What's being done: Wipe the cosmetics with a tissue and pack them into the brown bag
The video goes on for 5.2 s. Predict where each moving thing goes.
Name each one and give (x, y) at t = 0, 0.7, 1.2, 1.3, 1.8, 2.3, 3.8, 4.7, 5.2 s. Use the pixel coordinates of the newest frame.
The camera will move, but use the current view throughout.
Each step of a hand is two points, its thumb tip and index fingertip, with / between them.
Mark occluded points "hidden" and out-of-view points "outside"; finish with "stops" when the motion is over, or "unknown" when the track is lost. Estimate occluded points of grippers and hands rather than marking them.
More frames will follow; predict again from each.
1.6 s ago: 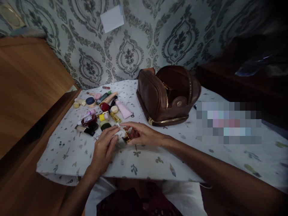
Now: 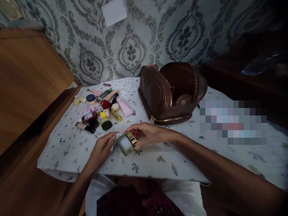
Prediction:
white tissue: (117, 137) (115, 149) (116, 152) (116, 150) (114, 138) (117, 129) (113, 134) (115, 137) (115, 141)
frosted jar with gold lid: (127, 143) (124, 131) (124, 128) (125, 126) (124, 133) (126, 134) (125, 138) (126, 136) (125, 131)
left hand: (117, 135)/(122, 135) (119, 135)/(119, 132) (121, 138)/(120, 137) (122, 137)/(119, 137) (115, 130)/(115, 131) (121, 132)/(123, 124) (111, 130)/(119, 127) (114, 134)/(122, 125) (115, 146)/(126, 135)
right hand: (134, 151)/(125, 136) (129, 140)/(127, 126) (127, 138)/(129, 123) (127, 138)/(130, 123) (129, 141)/(128, 130) (128, 142)/(125, 128) (126, 150)/(129, 131) (129, 149)/(132, 131) (128, 143)/(133, 130)

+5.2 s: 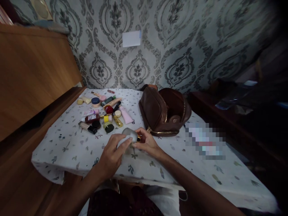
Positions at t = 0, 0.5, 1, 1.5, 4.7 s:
white tissue: (123, 142) (121, 143) (124, 150) (129, 143) (125, 136)
frosted jar with gold lid: (130, 136) (132, 138) (131, 136) (137, 131) hidden
left hand: (122, 146)/(134, 139) (124, 133)/(128, 131) (130, 135)/(131, 139) (137, 141)/(129, 133) (130, 137)/(127, 132)
right hand: (132, 146)/(135, 136) (131, 148)/(135, 132) (133, 147)/(134, 128) (139, 138)/(142, 126) (173, 134)/(172, 123)

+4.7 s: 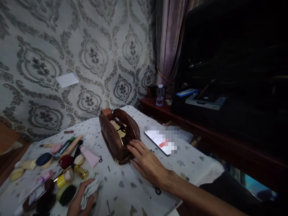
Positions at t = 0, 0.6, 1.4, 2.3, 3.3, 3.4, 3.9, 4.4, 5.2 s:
white tissue: (90, 192) (87, 191) (87, 190) (31, 202) hidden hidden (74, 201) (65, 180) (76, 190)
dark red bottle with white cap: (37, 196) (37, 196) (37, 196) (37, 196) hidden hidden (87, 193) (91, 176) (91, 181)
left hand: (95, 191)/(93, 182) (91, 192)/(93, 183) (87, 197)/(92, 185) (31, 207)/(37, 189) unknown
right hand: (132, 158)/(125, 147) (130, 158)/(124, 148) (128, 160)/(124, 149) (127, 164)/(123, 153) (90, 198)/(82, 202) (90, 199)/(82, 203) (92, 163)/(75, 188) (93, 163)/(83, 174) (86, 173)/(85, 168)

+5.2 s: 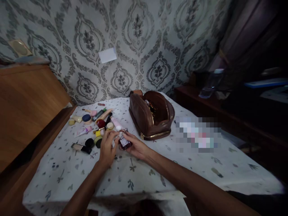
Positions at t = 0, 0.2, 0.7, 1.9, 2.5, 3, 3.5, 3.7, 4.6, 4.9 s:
white tissue: (114, 142) (111, 136) (123, 143) (105, 136) (94, 161) (115, 151) (112, 156) (111, 161) (105, 167) (103, 164)
dark red bottle with white cap: (124, 141) (122, 139) (124, 135) (119, 141) (115, 144) stops
red jar with gold lid: (101, 124) (101, 124) (101, 124) (110, 131) (112, 155) (120, 155) (118, 152) (113, 154) (111, 156) (111, 157)
left hand: (118, 136)/(120, 134) (113, 132)/(114, 130) (124, 145)/(126, 142) (106, 136)/(106, 127) (100, 158)/(99, 150) (114, 151)/(117, 144) (108, 164)/(111, 150) (103, 171)/(108, 156) (100, 161)/(104, 162) (105, 165)/(103, 152)
right hand: (123, 134)/(120, 131) (122, 135)/(121, 131) (125, 130)/(123, 131) (119, 144)/(117, 135) (113, 163)/(111, 148) (113, 165)/(113, 148) (114, 164)/(112, 149) (114, 161)/(110, 147) (112, 163)/(104, 149) (114, 163)/(105, 148)

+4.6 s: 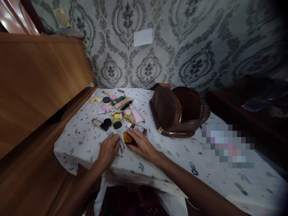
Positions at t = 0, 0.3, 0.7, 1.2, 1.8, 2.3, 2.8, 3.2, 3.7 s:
white tissue: (121, 146) (121, 142) (121, 142) (121, 144) (118, 143) (121, 142) (120, 144) (125, 142) (126, 149)
red jar with gold lid: (128, 139) (128, 139) (128, 140) (129, 142) (125, 140) (128, 142) (129, 141) (134, 140) (132, 138)
left hand: (117, 139)/(120, 141) (122, 144)/(122, 133) (126, 144)/(123, 135) (127, 147)/(123, 137) (123, 144)/(121, 137) (128, 147)/(126, 135) (122, 146)/(123, 135) (120, 147)/(127, 133) (133, 142)/(131, 144)
right hand: (128, 145)/(124, 130) (129, 145)/(125, 129) (129, 147)/(125, 131) (130, 149)/(125, 134) (132, 148)/(125, 135) (134, 144)/(127, 134) (128, 147)/(127, 134) (128, 148)/(128, 136) (129, 146)/(130, 131)

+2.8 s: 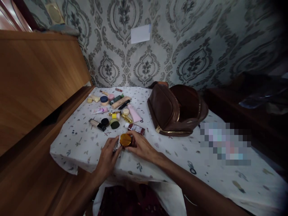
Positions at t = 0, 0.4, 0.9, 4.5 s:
white tissue: (117, 145) (123, 142) (123, 150) (158, 149)
red jar with gold lid: (126, 141) (132, 141) (129, 138) (181, 120)
left hand: (119, 146)/(121, 136) (117, 148)/(125, 133) (130, 142)/(128, 145) (161, 145)/(154, 153)
right hand: (126, 148)/(124, 134) (126, 148)/(126, 136) (126, 147)/(127, 131) (197, 134)/(192, 120)

